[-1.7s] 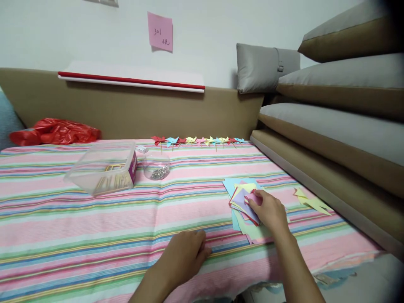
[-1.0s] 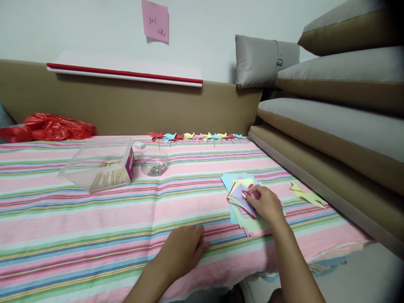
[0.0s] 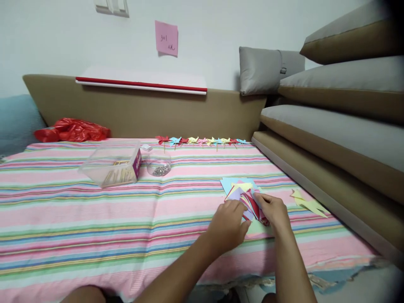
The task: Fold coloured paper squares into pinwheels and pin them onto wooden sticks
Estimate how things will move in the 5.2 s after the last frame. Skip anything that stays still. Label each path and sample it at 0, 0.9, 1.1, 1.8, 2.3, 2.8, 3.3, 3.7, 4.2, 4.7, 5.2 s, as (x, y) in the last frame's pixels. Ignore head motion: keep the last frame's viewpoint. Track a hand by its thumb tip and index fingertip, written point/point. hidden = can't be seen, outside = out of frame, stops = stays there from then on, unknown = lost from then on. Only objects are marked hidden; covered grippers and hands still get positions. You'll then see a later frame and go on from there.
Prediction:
pink paper pinwheel square: hidden (259, 198) (259, 198) (263, 180) (186, 183) (175, 185) (184, 190) (179, 197) (163, 188) (166, 189) (172, 188)
stack of coloured paper squares: (247, 203) (252, 206) (254, 209) (245, 204) (247, 206) stops
left hand: (250, 224)/(250, 215) (248, 199)/(245, 191) (255, 205)/(259, 210) (230, 186)/(238, 181) (178, 182)/(180, 193) (163, 184)/(166, 187) (179, 199)/(175, 185) (183, 197)/(184, 204) (168, 186)/(173, 184) (171, 189)/(175, 188) (178, 192)/(176, 211)
right hand: (254, 193)/(253, 198) (261, 197)/(255, 190) (265, 196)/(261, 188) (276, 177)/(279, 167) (194, 177)/(198, 167) (179, 187)/(188, 173) (189, 185)/(199, 172) (185, 191)/(192, 171) (179, 201)/(171, 199) (175, 201)/(172, 202) (181, 193)/(182, 193)

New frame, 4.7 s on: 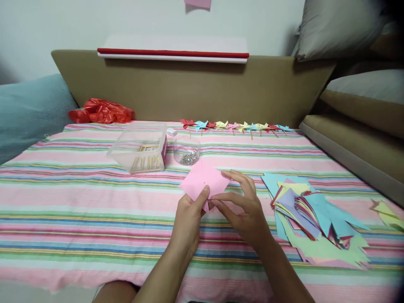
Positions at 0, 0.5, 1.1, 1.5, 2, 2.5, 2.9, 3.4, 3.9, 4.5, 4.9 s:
pink paper pinwheel square: (205, 183) (212, 182) (214, 184) (217, 185) (226, 198) (220, 186) (206, 180) (211, 182) (218, 186) (218, 186) (214, 184)
left hand: (213, 184)/(214, 181) (225, 191)/(221, 214) (222, 193)/(221, 211) (225, 196)/(218, 216) (223, 204)/(214, 218) (219, 190)/(216, 198) (207, 180)/(207, 188) (211, 186)/(207, 195) (218, 190)/(213, 199) (224, 194)/(220, 198) (218, 188)/(212, 198)
right hand: (216, 199)/(213, 200) (223, 189)/(222, 189) (221, 190)/(221, 191) (223, 190)/(230, 178) (226, 198)/(224, 202) (221, 189)/(216, 187) (229, 195)/(232, 173) (222, 197)/(218, 198) (222, 191)/(223, 193) stops

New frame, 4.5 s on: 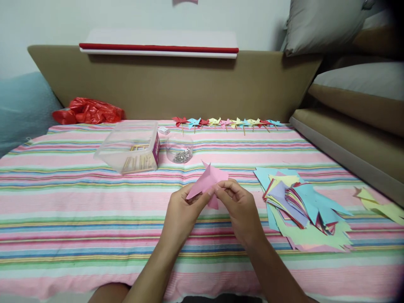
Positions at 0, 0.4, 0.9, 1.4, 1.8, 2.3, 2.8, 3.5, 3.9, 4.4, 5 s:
pink paper pinwheel square: (209, 183) (205, 181) (209, 182) (212, 193) (211, 197) (222, 185) (220, 187) (219, 184) (221, 186) (216, 182) (199, 180)
left hand: (215, 190)/(211, 195) (209, 184)/(204, 195) (209, 186)/(206, 194) (211, 196)/(202, 209) (208, 197)/(201, 208) (211, 194)/(214, 181) (206, 196)/(213, 179) (204, 196)/(216, 179) (215, 196)/(206, 163) (214, 187)/(212, 182) (199, 179)/(199, 193)
right hand: (214, 186)/(215, 188) (212, 188)/(213, 191) (216, 186)/(232, 168) (210, 199)/(206, 192) (209, 201)/(206, 200) (221, 185)/(216, 184) (219, 186)/(214, 186) (217, 188)/(214, 182) (221, 184)/(218, 185) (214, 186)/(212, 182) (215, 200)/(212, 191)

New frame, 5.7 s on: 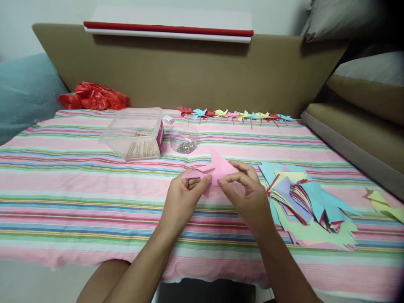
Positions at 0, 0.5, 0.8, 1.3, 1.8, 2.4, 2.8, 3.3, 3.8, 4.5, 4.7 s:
pink paper pinwheel square: (213, 172) (215, 171) (215, 171) (215, 171) (216, 171) (217, 184) (213, 190) (223, 175) (219, 176) (208, 179) (203, 178)
left hand: (214, 175)/(212, 181) (217, 176)/(216, 177) (216, 176)/(215, 186) (219, 176)/(214, 188) (219, 177)/(213, 188) (216, 183)/(202, 203) (215, 192)/(193, 204) (206, 185)/(216, 170) (204, 182)/(203, 164) (208, 179)/(207, 190) (202, 176)/(198, 190)
right hand: (220, 182)/(222, 185) (219, 180)/(222, 185) (220, 179)/(222, 184) (220, 178)/(223, 183) (220, 179)/(223, 183) (219, 188)/(212, 183) (213, 194)/(207, 189) (223, 175)/(216, 177) (221, 175)/(215, 175) (207, 183)/(207, 180) (214, 181)/(210, 175)

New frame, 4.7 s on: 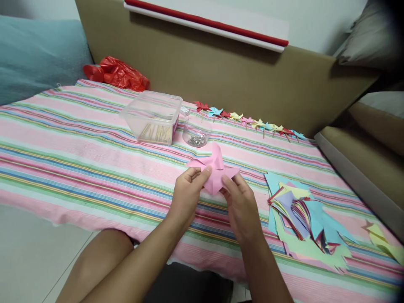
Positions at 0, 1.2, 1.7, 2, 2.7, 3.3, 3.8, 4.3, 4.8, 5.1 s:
pink paper pinwheel square: (214, 170) (212, 171) (214, 172) (212, 171) (192, 145) (168, 127) (115, 103) (80, 102) (87, 105) (85, 105)
left hand: (214, 167)/(206, 181) (218, 171)/(204, 185) (218, 172)/(208, 185) (215, 169)/(200, 185) (198, 142)/(186, 157) (169, 127)/(166, 137) (115, 100)/(122, 108) (81, 99)/(86, 105) (85, 102)/(92, 111) (85, 102)/(92, 110)
right hand: (224, 175)/(220, 170) (221, 180)/(222, 181) (220, 179)/(221, 182) (236, 174)/(234, 182) (261, 166)/(260, 190) (251, 150)/(256, 177) (207, 134)/(207, 138) (165, 109)/(164, 112) (173, 132)/(170, 132) (162, 135)/(160, 137)

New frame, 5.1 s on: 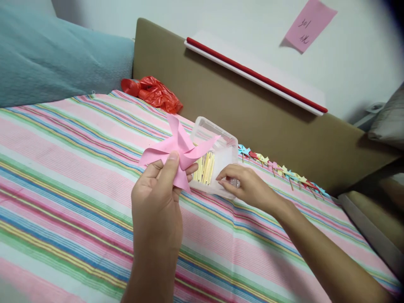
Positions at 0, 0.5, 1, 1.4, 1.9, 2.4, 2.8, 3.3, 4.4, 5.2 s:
pink paper pinwheel square: (178, 154) (175, 153) (165, 151) (153, 150) (156, 148) (185, 152) (186, 152) (189, 153) (289, 219) (320, 253)
clear plastic box of wooden sticks: (211, 158) (207, 167) (205, 168) (199, 161) (198, 154) stops
left hand: (181, 152)/(182, 160) (181, 151)/(181, 156) (169, 149)/(172, 154) (156, 149)/(159, 151) (161, 148)/(161, 150) (191, 151)/(187, 163) (191, 151)/(188, 163) (194, 151)/(190, 159) (300, 226)/(279, 228) (320, 260)/(300, 266)
right hand: (222, 182)/(217, 183) (223, 193)/(215, 198) (219, 192)/(213, 195) (210, 180)/(210, 173) (237, 152)/(233, 147) (235, 178)/(236, 173) (232, 178)/(232, 171) (236, 172)/(237, 168) (296, 274)/(289, 250) (338, 279)/(334, 279)

